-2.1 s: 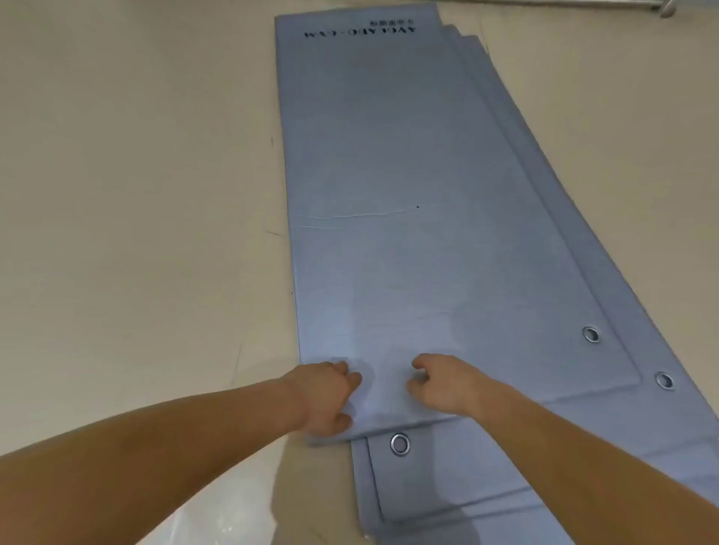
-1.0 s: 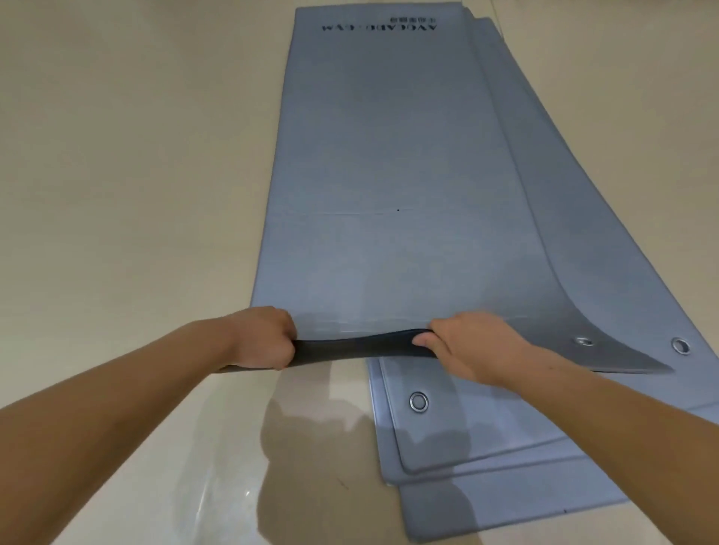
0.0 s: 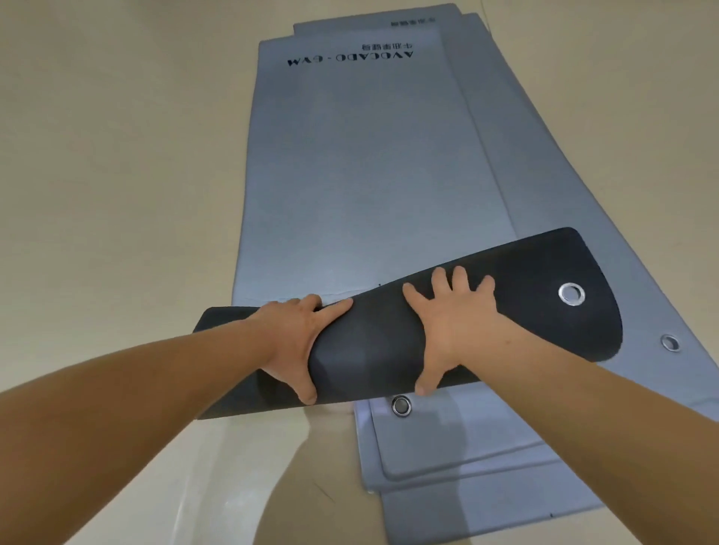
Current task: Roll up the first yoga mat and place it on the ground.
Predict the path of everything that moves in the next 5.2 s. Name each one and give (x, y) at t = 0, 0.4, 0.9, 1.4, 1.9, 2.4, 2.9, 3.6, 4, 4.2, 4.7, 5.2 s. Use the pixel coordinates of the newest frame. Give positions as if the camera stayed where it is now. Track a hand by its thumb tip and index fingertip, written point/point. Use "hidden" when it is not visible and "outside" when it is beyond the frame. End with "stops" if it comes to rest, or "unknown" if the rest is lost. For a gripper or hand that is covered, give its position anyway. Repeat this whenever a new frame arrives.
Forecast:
blue-grey yoga mat with black underside: (371, 236) (368, 236) (361, 230) (362, 246) (357, 251) (358, 244) (363, 280) (359, 279) (361, 266) (362, 263) (357, 314) (347, 293)
left hand: (318, 403)/(353, 299) (325, 393)/(357, 297) (333, 382)/(361, 307) (322, 390)/(367, 346) (321, 318)/(314, 281) (317, 377)/(337, 273) (299, 396)/(339, 336) (327, 393)/(322, 315) (311, 363)/(317, 294) (310, 354)/(321, 298) (314, 365)/(313, 303) (305, 388)/(324, 284)
right hand: (417, 384)/(411, 283) (419, 399)/(409, 313) (412, 374)/(413, 294) (448, 393)/(423, 337) (409, 327)/(388, 274) (403, 359)/(390, 277) (415, 403)/(389, 318) (399, 378)/(372, 285) (393, 353)/(390, 257) (403, 365)/(393, 272) (399, 359)/(390, 287) (372, 331)/(359, 264)

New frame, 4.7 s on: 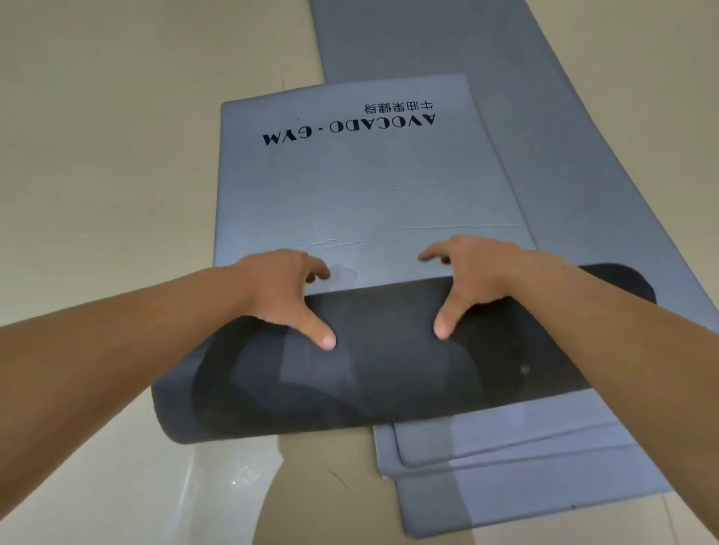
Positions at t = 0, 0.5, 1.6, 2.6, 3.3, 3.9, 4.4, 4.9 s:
blue-grey yoga mat with black underside: (382, 292) (371, 268) (366, 288) (359, 274) (348, 276) (341, 257) (334, 285) (319, 266)
left hand: (335, 345)/(331, 278) (325, 370)/(344, 258) (318, 287)/(318, 249) (323, 341)/(306, 279) (307, 381)/(300, 266) (274, 328)/(290, 249) (255, 308)/(248, 253) (264, 337)/(255, 266)
right hand: (430, 343)/(416, 263) (400, 311)/(385, 237) (391, 376)/(384, 272) (397, 333)/(362, 239) (376, 331)/(329, 225) (359, 314)/(334, 210) (328, 257)/(317, 207) (316, 232)/(338, 182)

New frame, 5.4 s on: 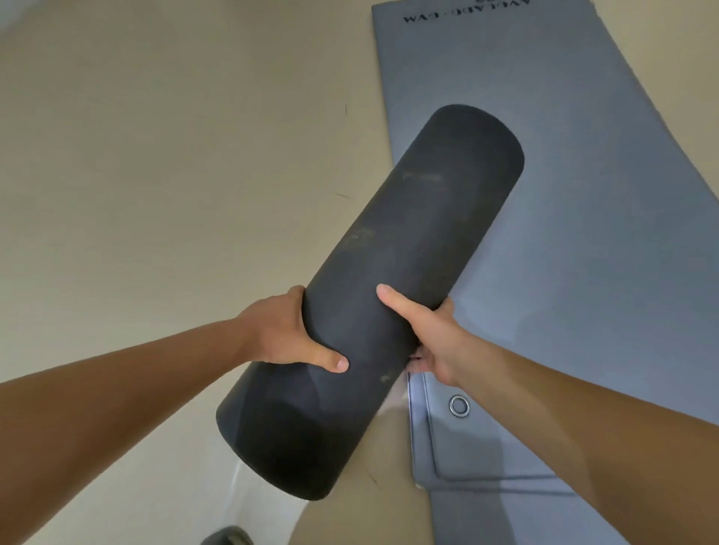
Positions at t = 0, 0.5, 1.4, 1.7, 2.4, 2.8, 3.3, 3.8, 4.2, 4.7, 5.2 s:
blue-grey yoga mat with black underside: (388, 281) (275, 313) (152, 320) (134, 309) (76, 316) (91, 314) (64, 318) (13, 311) outside outside outside
left hand: (350, 366)/(318, 301) (270, 389)/(230, 319) (152, 386)/(130, 339) (87, 390)/(109, 341) (85, 399)/(73, 371) (116, 424)/(90, 378) (74, 419)/(29, 378) outside outside outside outside
right hand: (375, 289)/(415, 292) (273, 311)/(327, 292) (162, 338)/(148, 325) (178, 334)/(206, 307) (96, 316)/(126, 316) (111, 336)/(136, 341) (94, 341)/(119, 349) outside/(109, 292) outside outside outside

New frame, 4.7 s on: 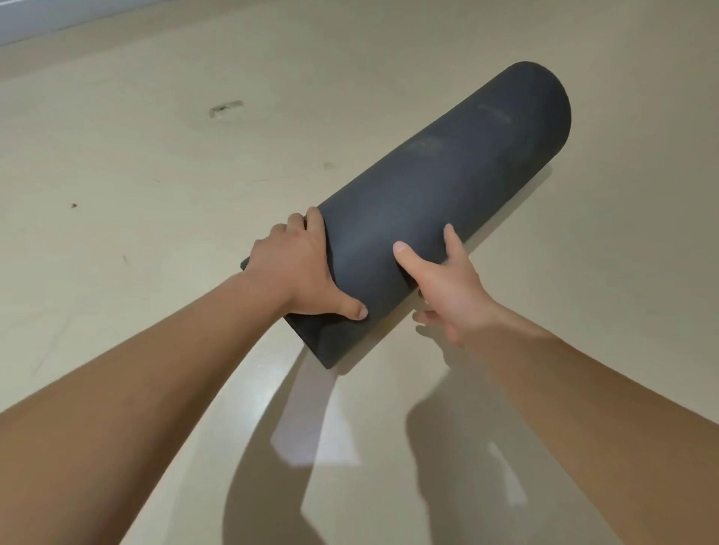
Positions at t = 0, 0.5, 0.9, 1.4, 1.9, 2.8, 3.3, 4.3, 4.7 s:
blue-grey yoga mat with black underside: (421, 202) (404, 184) (407, 181) (402, 176) (390, 161) (394, 167) (389, 169) (369, 175) (379, 184)
left hand: (370, 316)/(319, 228) (327, 273)/(308, 225) (334, 313)/(303, 199) (317, 288)/(305, 205) (306, 278)/(285, 215) (313, 259)/(291, 209) (310, 274)/(283, 209) (315, 289)/(300, 213) (321, 257)/(300, 209)
right hand: (398, 244)/(446, 222) (343, 228)/(409, 185) (348, 233)/(403, 190) (337, 246)/(387, 199) (295, 237)/(336, 182) (344, 261)/(352, 220) (346, 250)/(396, 227) (319, 267)/(359, 217) (359, 269)/(387, 227)

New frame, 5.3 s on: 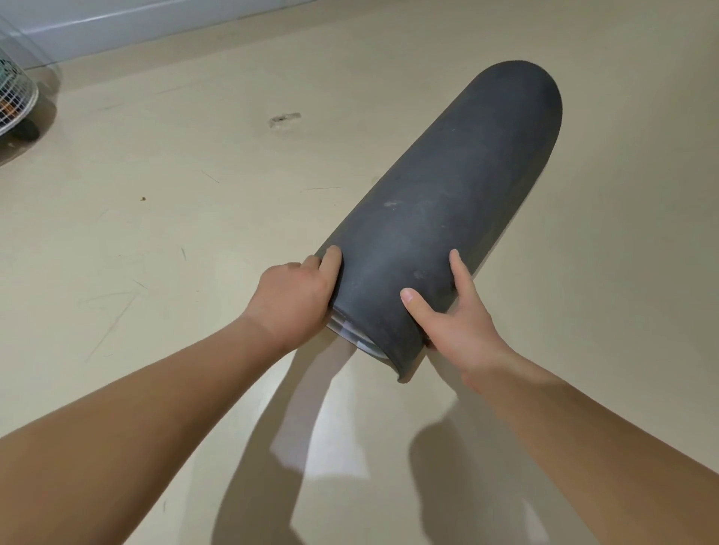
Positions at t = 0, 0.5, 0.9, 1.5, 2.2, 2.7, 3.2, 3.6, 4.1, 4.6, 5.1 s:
blue-grey yoga mat with black underside: (447, 208) (418, 211) (386, 183) (415, 206) (421, 219) (421, 234) (415, 237) (379, 227) (382, 229) (351, 218) (361, 220)
left hand: (303, 306)/(319, 266) (272, 323)/(314, 279) (358, 298)/(304, 260) (377, 317)/(318, 280) (389, 328)/(327, 245) (357, 314)/(344, 285) (378, 374)/(345, 300) (299, 345)/(298, 279) (319, 312)/(297, 282) (282, 308)/(271, 279) (308, 351)/(277, 278)
right hand: (405, 288)/(456, 246) (382, 284)/(430, 239) (405, 252)/(420, 265) (398, 274)/(394, 285) (402, 274)/(429, 269) (420, 288)/(439, 280) (346, 282)/(381, 223) (342, 298)/(363, 241) (369, 282)/(395, 229) (319, 300)/(369, 238) (331, 310)/(381, 252)

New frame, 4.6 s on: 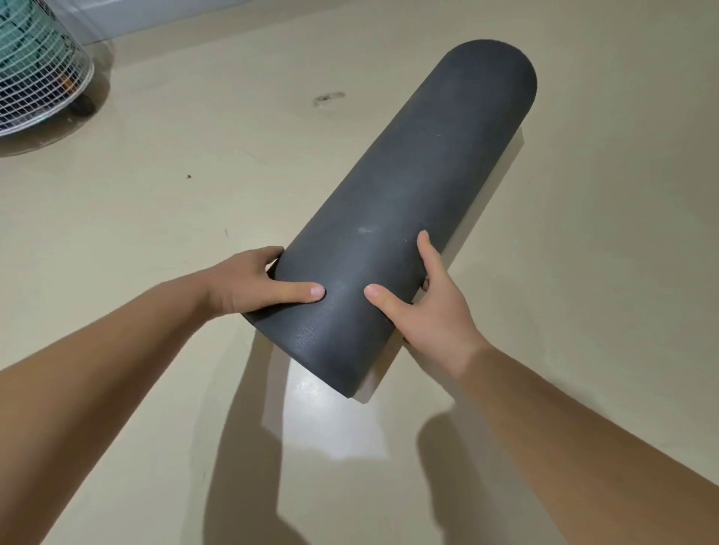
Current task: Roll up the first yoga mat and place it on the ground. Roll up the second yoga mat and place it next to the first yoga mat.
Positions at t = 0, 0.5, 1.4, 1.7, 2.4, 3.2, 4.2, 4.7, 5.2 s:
blue-grey yoga mat with black underside: (402, 205) (412, 208) (545, 261) (545, 261) (545, 261) hidden hidden hidden hidden
left hand: (330, 296)/(316, 265) (354, 342)/(321, 264) outside outside outside outside outside outside outside
right hand: (368, 290)/(422, 227) (377, 301)/(432, 243) outside outside outside outside unknown

